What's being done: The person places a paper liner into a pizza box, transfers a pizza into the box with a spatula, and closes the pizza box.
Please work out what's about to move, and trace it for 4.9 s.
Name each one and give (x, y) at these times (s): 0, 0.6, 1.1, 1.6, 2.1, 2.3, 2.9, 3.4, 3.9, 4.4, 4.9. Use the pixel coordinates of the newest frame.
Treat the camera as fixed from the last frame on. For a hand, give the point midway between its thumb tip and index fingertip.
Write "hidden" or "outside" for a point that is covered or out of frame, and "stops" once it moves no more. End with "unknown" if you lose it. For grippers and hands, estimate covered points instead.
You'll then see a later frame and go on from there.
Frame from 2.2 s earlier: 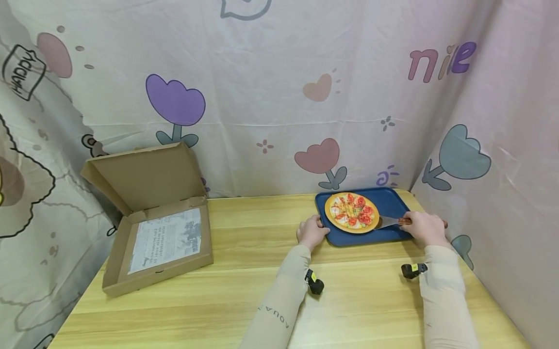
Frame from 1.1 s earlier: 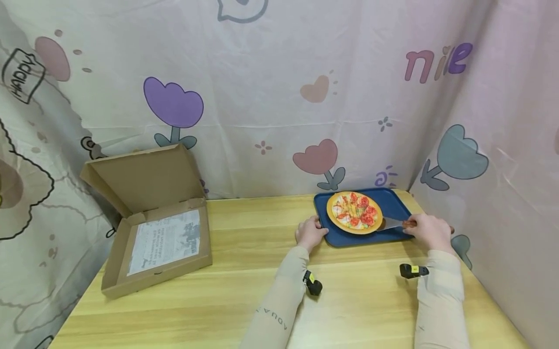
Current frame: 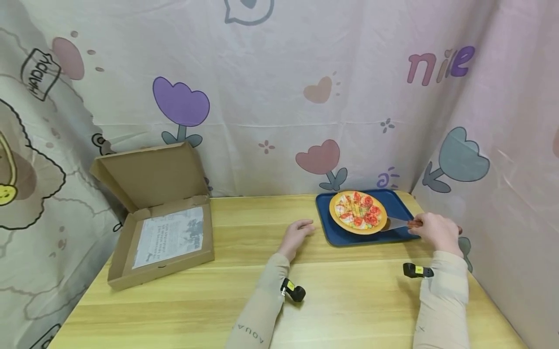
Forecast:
round toy pizza: (358, 212) (351, 211) (346, 212) (339, 215) (330, 218) (324, 217) (312, 217) (300, 215) (287, 217) (272, 218) (255, 216)
metal spatula with wooden handle: (399, 223) (393, 221) (388, 220) (380, 221) (370, 221) (365, 220) (352, 215) (341, 212) (328, 211) (313, 210) (298, 208)
left hand: (308, 225) (286, 233) (262, 228) (229, 222) (183, 216) (169, 216) (117, 229) (83, 248) (88, 257) (95, 259) (100, 264)
right hand: (410, 231) (404, 229) (398, 227) (391, 227) (380, 227) (375, 225) (362, 219) (351, 215) (336, 213) (320, 212) (306, 210)

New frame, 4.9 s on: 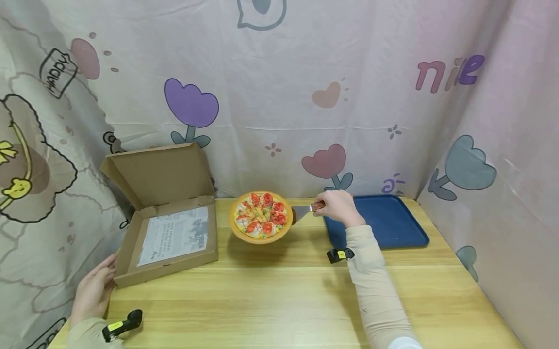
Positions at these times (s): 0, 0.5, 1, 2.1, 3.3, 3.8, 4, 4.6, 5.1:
round toy pizza: (260, 217) (246, 217) (231, 214) (195, 216) (172, 222) (169, 226) stops
metal spatula with wooden handle: (303, 210) (289, 209) (273, 207) (240, 208) (212, 214) (206, 217) stops
right hand: (311, 213) (295, 211) (280, 209) (247, 210) (218, 212) (208, 214) stops

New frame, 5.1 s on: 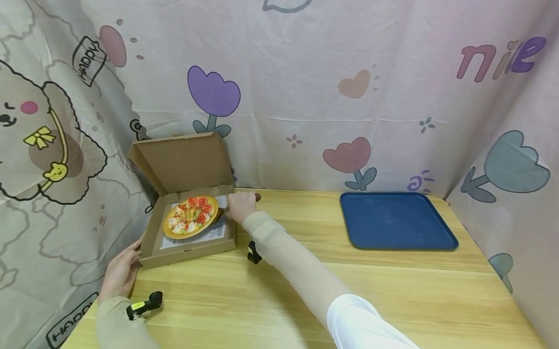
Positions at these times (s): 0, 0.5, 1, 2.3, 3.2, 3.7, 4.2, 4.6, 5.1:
right hand: (226, 207) (226, 208) (225, 206) (221, 203) (219, 203) (219, 203) (215, 199) (217, 197) (222, 198)

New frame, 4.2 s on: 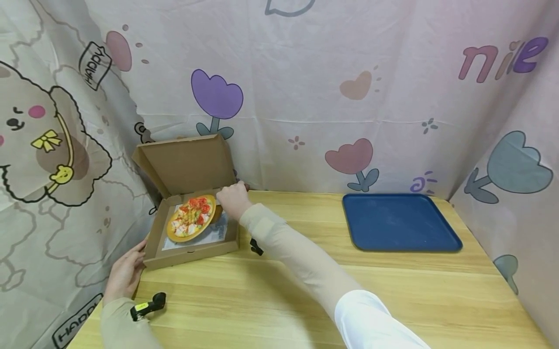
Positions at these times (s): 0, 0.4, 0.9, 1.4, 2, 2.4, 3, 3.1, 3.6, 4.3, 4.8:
metal spatula with wooden handle: (219, 208) (220, 208) (224, 209) (230, 208) (233, 208) (232, 210) (236, 209) (236, 208) (240, 206) (243, 205) (246, 203)
right hand: (218, 201) (220, 199) (225, 200) (232, 199) (234, 199) (233, 199) (239, 198) (240, 197) (242, 195) (246, 192) (249, 191)

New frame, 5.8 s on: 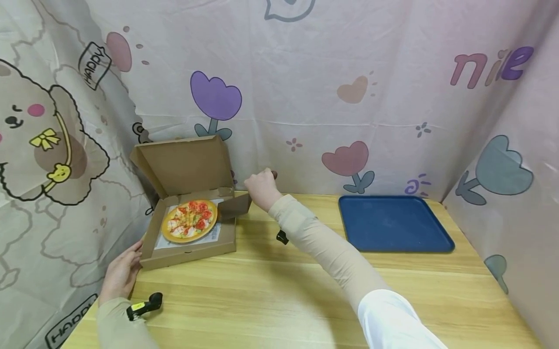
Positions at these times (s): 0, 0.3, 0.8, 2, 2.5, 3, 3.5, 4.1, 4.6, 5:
metal spatula with wooden handle: (247, 199) (252, 197) (259, 197) (267, 208) (282, 211) (298, 216) (314, 218) (336, 221) (349, 221) (358, 221)
right hand: (250, 186) (256, 187) (264, 192) (272, 212) (288, 216) (306, 220) (322, 224) (347, 227) (360, 227) (370, 227)

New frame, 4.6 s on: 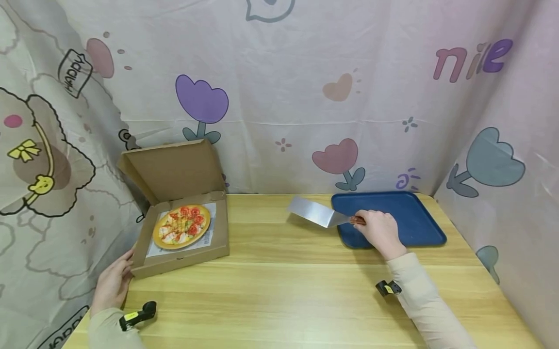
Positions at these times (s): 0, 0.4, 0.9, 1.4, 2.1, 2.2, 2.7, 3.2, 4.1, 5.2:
metal spatula with wooden handle: (341, 218) (350, 218) (369, 215) (385, 217) (392, 221) (392, 221) (394, 222) (395, 222) (396, 222) (410, 225)
right hand: (352, 224) (362, 223) (381, 222) (397, 223) (403, 226) (403, 226) (405, 227) (408, 227) (406, 224) (365, 199)

